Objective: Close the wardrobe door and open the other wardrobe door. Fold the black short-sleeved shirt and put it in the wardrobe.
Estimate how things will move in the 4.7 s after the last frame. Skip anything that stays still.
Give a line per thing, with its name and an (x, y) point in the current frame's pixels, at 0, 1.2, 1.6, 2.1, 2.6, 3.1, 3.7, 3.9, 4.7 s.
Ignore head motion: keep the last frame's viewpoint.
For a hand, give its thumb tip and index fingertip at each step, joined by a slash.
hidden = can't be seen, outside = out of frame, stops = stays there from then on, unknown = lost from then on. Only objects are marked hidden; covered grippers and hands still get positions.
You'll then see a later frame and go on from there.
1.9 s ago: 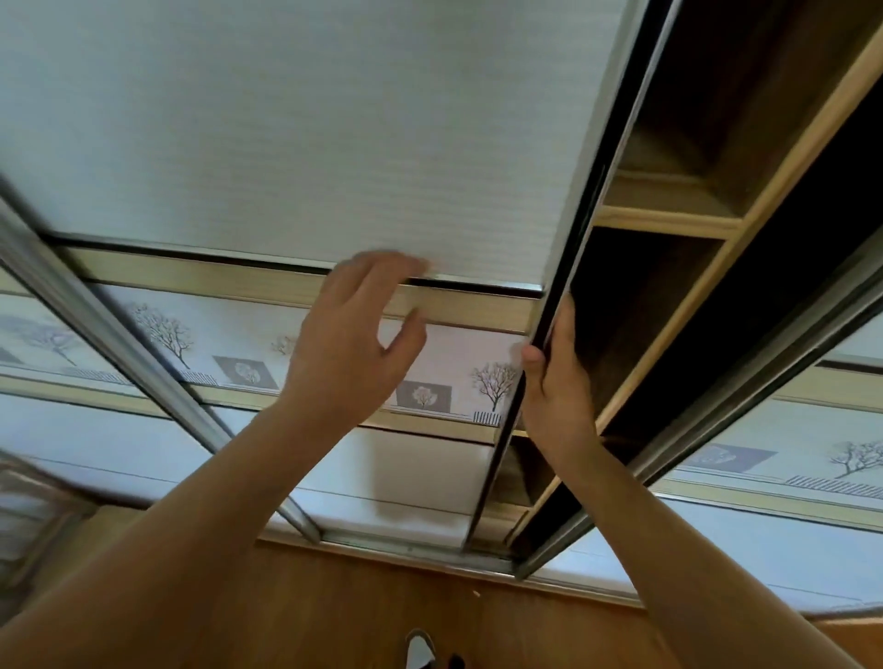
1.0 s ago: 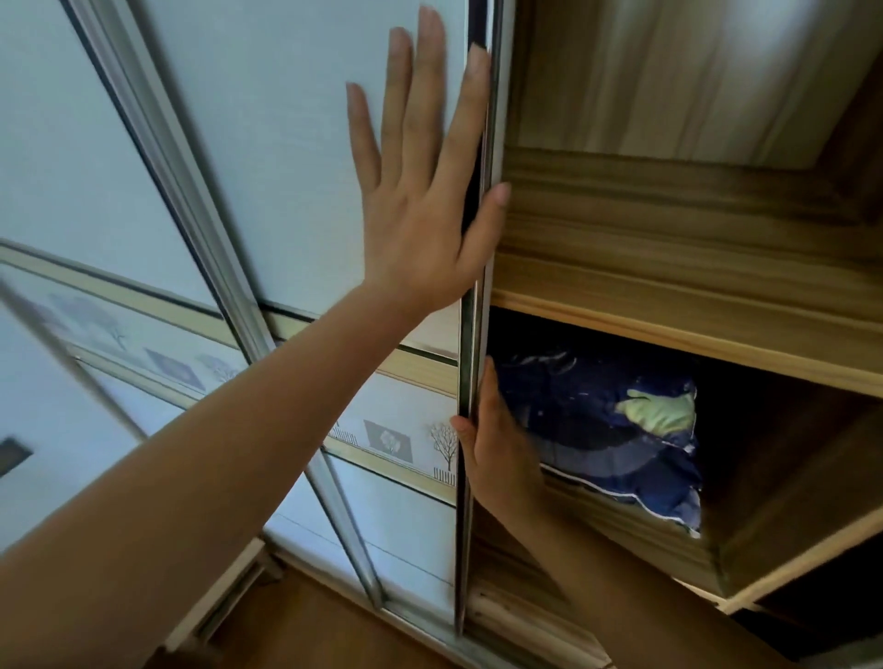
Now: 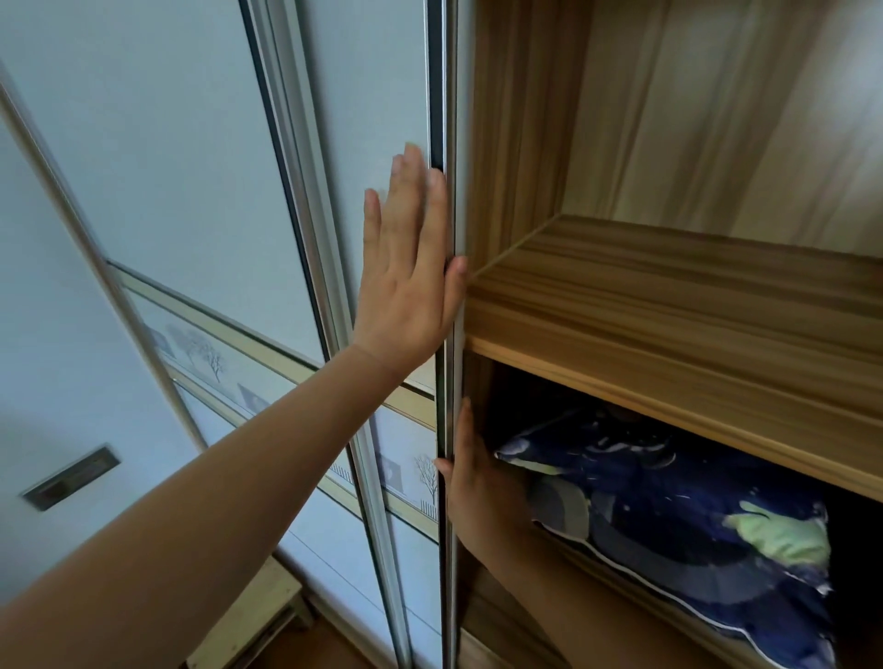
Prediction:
white sliding wardrobe door with tree pattern: (390, 324) (361, 305) (361, 305) hidden hidden hidden hidden hidden hidden
left hand: (450, 240)/(419, 172) (441, 400)/(448, 370) (580, 593)/(575, 552) outside unknown
right hand: (436, 454)/(465, 398) (563, 532)/(560, 494) outside/(701, 655) outside unknown

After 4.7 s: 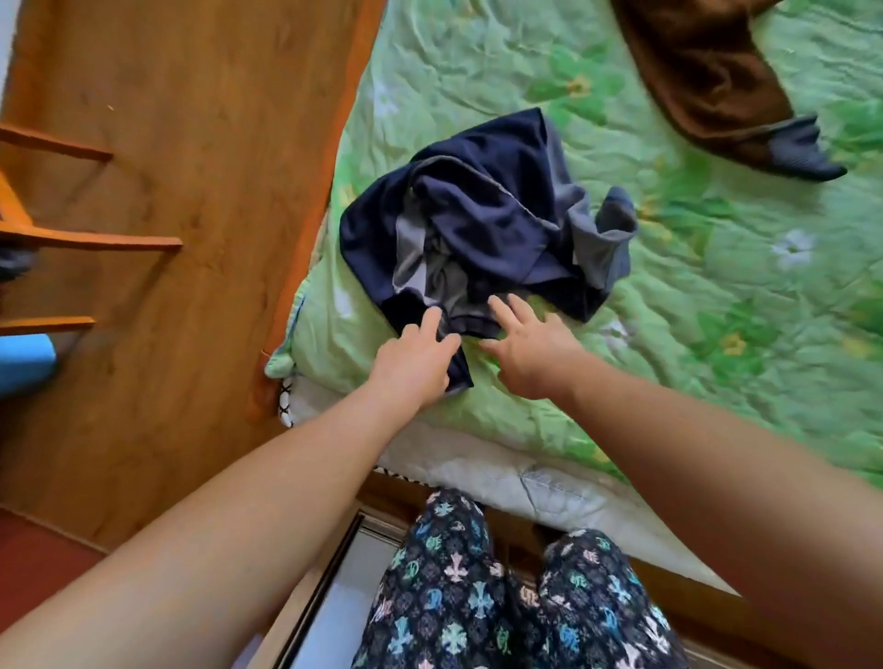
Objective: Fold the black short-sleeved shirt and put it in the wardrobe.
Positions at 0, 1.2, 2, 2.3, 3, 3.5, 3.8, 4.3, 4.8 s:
black and grey short-sleeved shirt: (483, 228) (859, 377) outside outside outside outside outside hidden hidden
left hand: (439, 366)/(447, 337) (789, 286)/(861, 238) unknown

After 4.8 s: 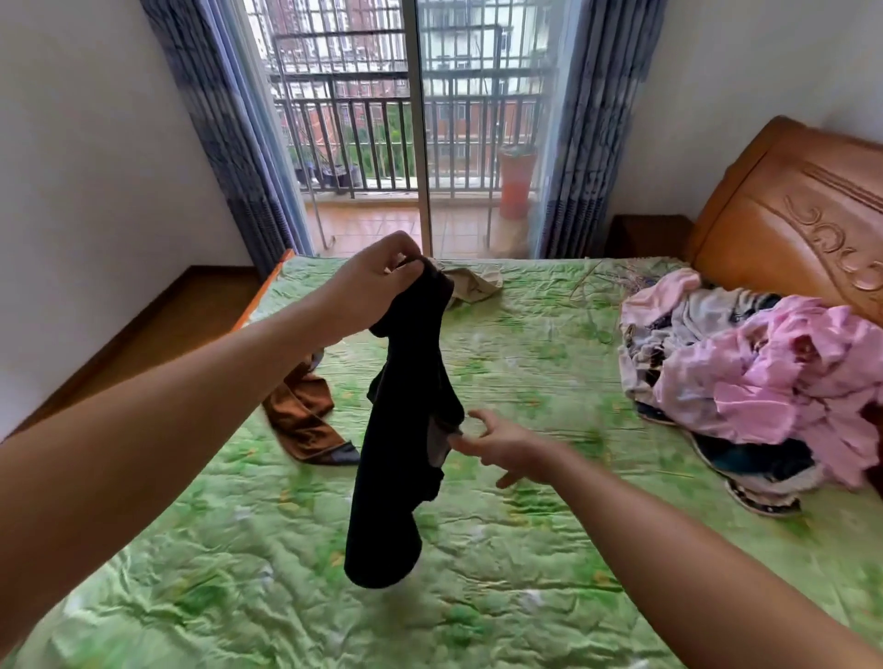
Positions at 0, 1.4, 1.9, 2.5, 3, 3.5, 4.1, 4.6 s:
black and grey short-sleeved shirt: (403, 421) (445, 402) (474, 381) (473, 404) (490, 444) (490, 276) (498, 324) (493, 459)
left hand: (419, 262)/(421, 266) (344, 300)/(332, 295) (358, 274)/(356, 280) (371, 287)/(352, 285) (397, 345)/(387, 347) (402, 135)/(408, 139) (414, 321)/(416, 323) (415, 565)/(421, 559)
right hand: (448, 434)/(467, 413) (595, 288)/(581, 278) (577, 313)/(586, 318) (601, 275)/(603, 286) (585, 353)/(583, 355) (614, 141)/(608, 144) (592, 321)/(592, 327) (570, 562)/(566, 564)

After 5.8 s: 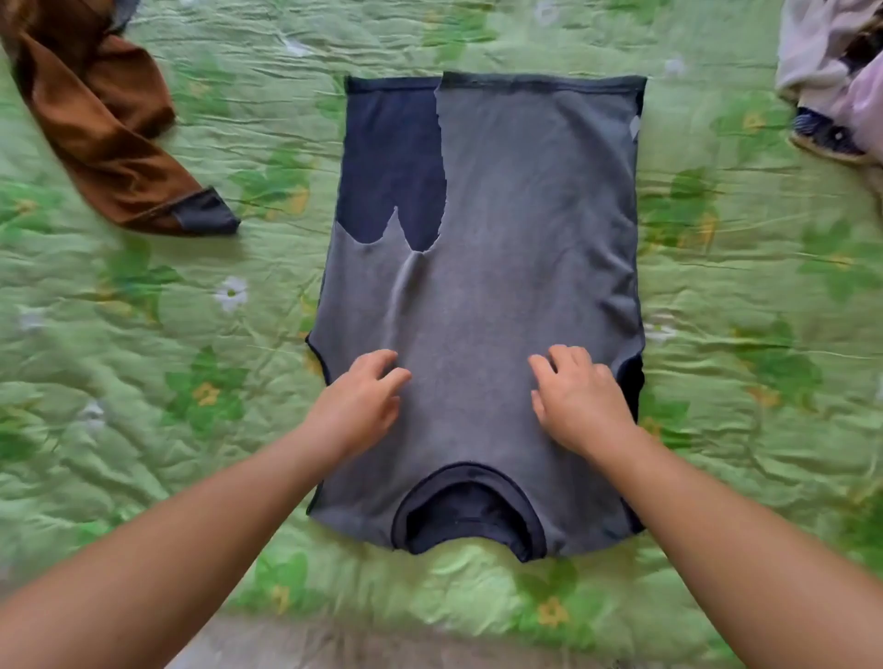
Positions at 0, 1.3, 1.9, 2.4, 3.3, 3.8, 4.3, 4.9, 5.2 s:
black and grey short-sleeved shirt: (480, 310) (490, 249) (483, 286) (483, 286) (482, 308) (491, 233) (490, 227) (487, 315) (488, 376)
left hand: (390, 400)/(402, 381) (343, 123)/(357, 110) (441, 272)/(439, 230) (391, 465)/(397, 416) (315, 471)/(335, 461) (348, 248)/(347, 250) (350, 312)/(359, 309) (339, 415)/(346, 412) (342, 477)/(330, 484)
right hand: (534, 392)/(539, 364) (657, 99)/(653, 95) (513, 236)/(530, 194) (524, 455)/(535, 408) (656, 522)/(614, 494) (633, 258)/(620, 274) (614, 297)/(605, 290) (617, 424)/(607, 416) (614, 488)/(619, 485)

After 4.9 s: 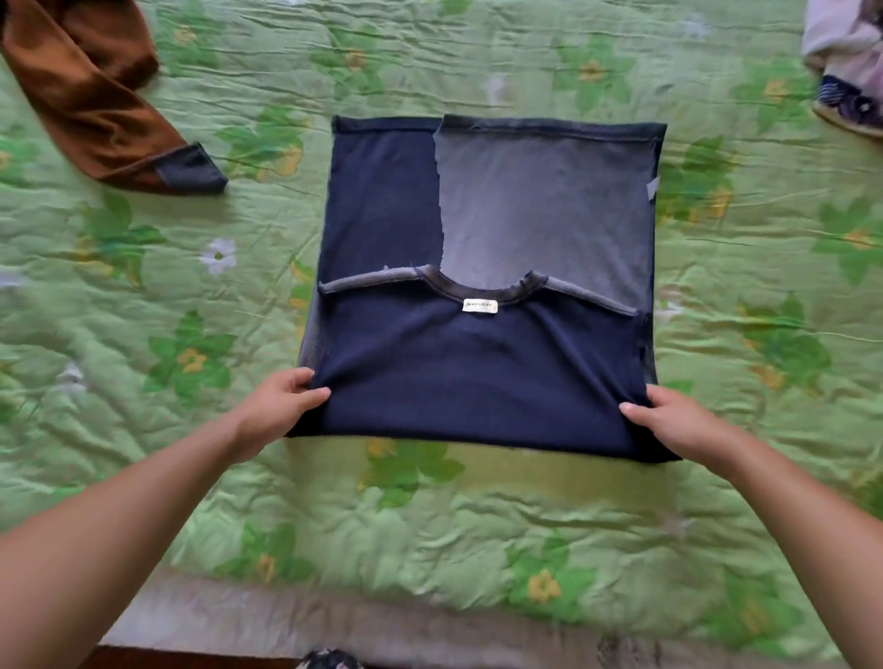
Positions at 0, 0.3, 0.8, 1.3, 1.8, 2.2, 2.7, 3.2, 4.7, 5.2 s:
black and grey short-sleeved shirt: (486, 292) (485, 357) (484, 362) (488, 330) (488, 319) (487, 309) (487, 309) (487, 309) (448, 350) (483, 347)
left hand: (328, 394)/(335, 391) (330, 459)/(317, 465) (346, 359)/(349, 355) (335, 241)/(345, 238) (347, 194)/(350, 194) (430, 224)/(426, 175) (434, 325)/(434, 276) (349, 380)/(318, 333) (309, 407)/(301, 397) (396, 418)/(371, 416)
right hand: (618, 410)/(607, 402) (613, 476)/(617, 473) (601, 385)/(602, 369) (649, 271)/(654, 262) (641, 209)/(641, 208) (555, 223)/(575, 179) (498, 335)/(511, 282) (597, 394)/(638, 350) (325, 262)/(318, 241) (426, 229)/(403, 222)

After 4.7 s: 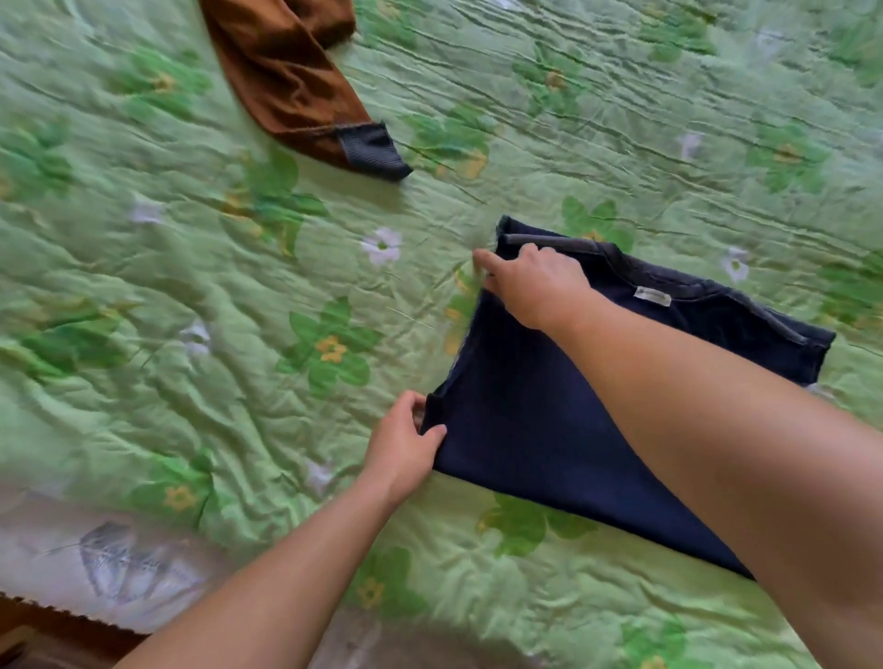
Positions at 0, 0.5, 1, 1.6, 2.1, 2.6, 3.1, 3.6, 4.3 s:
black and grey short-sleeved shirt: (607, 400) (672, 412) (716, 419) (712, 422) (708, 428) (664, 391) (647, 391) stops
left hand: (442, 423)/(438, 411) (580, 469)/(563, 463) (809, 559)/(807, 551) (774, 528)/(758, 480) (661, 522)/(651, 504) (584, 327)/(558, 307) (582, 382)/(585, 318) (613, 379)/(619, 323) (572, 424)/(560, 367)
right hand: (492, 277)/(485, 253) (626, 275)/(595, 259) (826, 360)/(785, 322) (792, 360)/(804, 314) (752, 340)/(762, 329) (776, 430)/(770, 399) (743, 413)/(787, 351) (658, 389)/(672, 331) (705, 432)/(729, 384)

